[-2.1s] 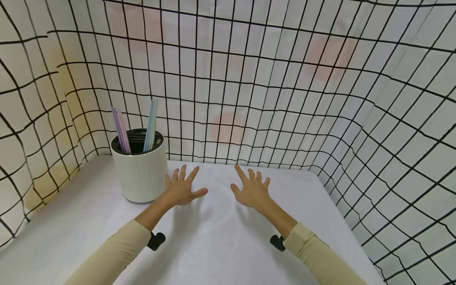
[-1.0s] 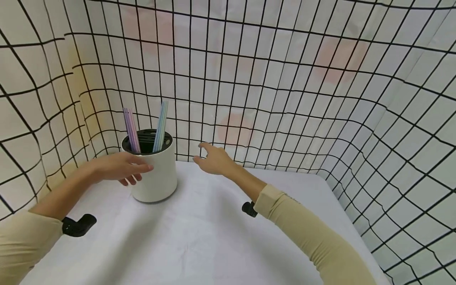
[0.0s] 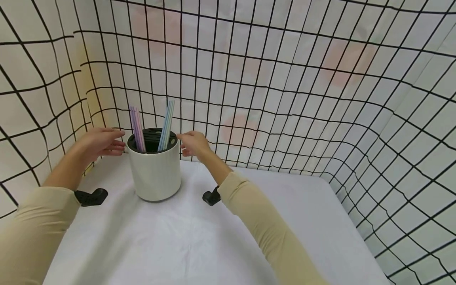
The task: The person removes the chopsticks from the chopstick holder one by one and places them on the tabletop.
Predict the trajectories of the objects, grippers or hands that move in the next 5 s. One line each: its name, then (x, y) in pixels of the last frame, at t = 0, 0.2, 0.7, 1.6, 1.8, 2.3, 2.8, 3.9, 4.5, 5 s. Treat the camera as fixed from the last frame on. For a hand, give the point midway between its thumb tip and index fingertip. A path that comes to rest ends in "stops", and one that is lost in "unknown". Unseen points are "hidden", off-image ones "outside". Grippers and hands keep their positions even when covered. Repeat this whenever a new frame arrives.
white chopstick holder with black top: (155, 166) (156, 166) (156, 166) (163, 169) (168, 171) (185, 177) (202, 180) (229, 190) stops
left hand: (128, 132) (132, 136) (138, 139) (144, 141) (149, 142) (168, 148) (187, 152) (214, 160) (217, 154) (216, 155)
right hand: (183, 137) (180, 140) (179, 141) (187, 143) (191, 145) (210, 150) (228, 156) (257, 165) stops

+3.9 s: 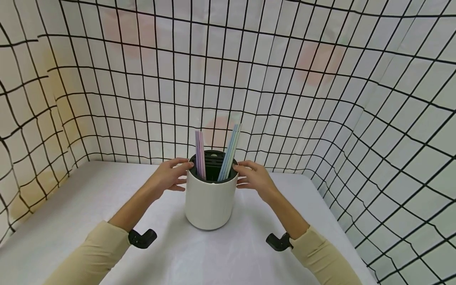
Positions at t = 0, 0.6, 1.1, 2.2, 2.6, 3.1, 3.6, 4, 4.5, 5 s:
pale green chopstick: hidden hidden hidden hidden (232, 153) (234, 152) (248, 128) (259, 132) (277, 163) (291, 184)
right hand: (238, 166) (238, 165) (237, 165) (235, 158) (233, 160) (236, 153) (247, 131) (264, 124) (282, 150) (293, 173)

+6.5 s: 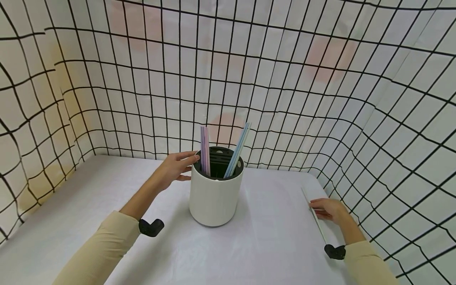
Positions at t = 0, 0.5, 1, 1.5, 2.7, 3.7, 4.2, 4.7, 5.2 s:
pale green chopstick: (239, 150) (239, 150) (239, 150) (239, 150) (239, 150) (242, 147) (250, 136) (270, 127) (278, 143)
right hand: (311, 204) (311, 205) (310, 202) (292, 175) (242, 155) (244, 151) (253, 138) (273, 122) (281, 135)

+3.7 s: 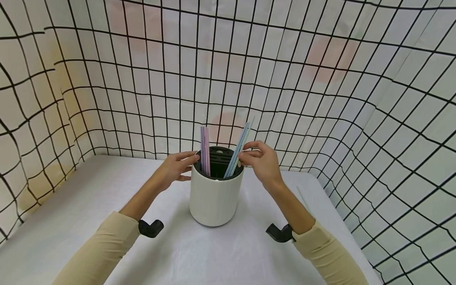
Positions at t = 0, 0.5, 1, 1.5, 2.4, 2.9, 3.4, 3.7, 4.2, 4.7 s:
pale green chopstick: (242, 147) (251, 136) (270, 127) (278, 143) (298, 186) (307, 204) (309, 217) stops
right hand: (244, 151) (253, 138) (273, 122) (282, 135) (300, 173) (307, 191) (308, 202) stops

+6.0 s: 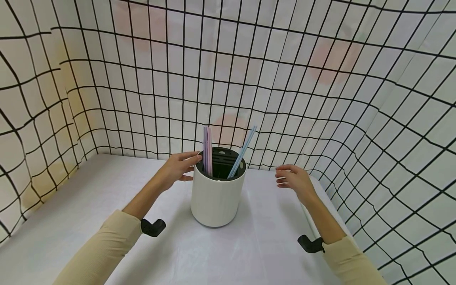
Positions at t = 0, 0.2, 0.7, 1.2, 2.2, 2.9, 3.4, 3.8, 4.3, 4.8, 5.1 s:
light blue chopstick: hidden hidden (244, 152) (244, 152) (251, 145) (277, 133) (285, 155) (292, 177) (301, 195) (305, 207) (306, 211)
right hand: (280, 170) (269, 164) (250, 156) (244, 158) (253, 148) (281, 129) (290, 148) (295, 167) (302, 182) (305, 194) (304, 199)

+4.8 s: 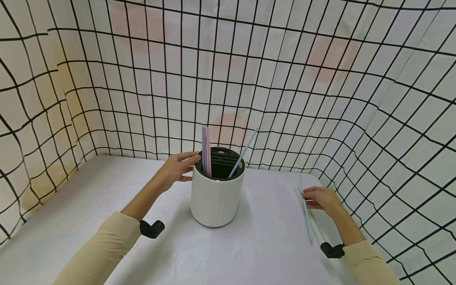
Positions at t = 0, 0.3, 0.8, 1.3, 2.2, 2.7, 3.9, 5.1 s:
light blue chopstick: (305, 207) (305, 210) (304, 211) (304, 215) (302, 219) (302, 219) hidden hidden
right hand: (304, 194) (304, 198) (303, 202) (303, 204) (305, 203) (298, 187) (249, 157) (245, 156)

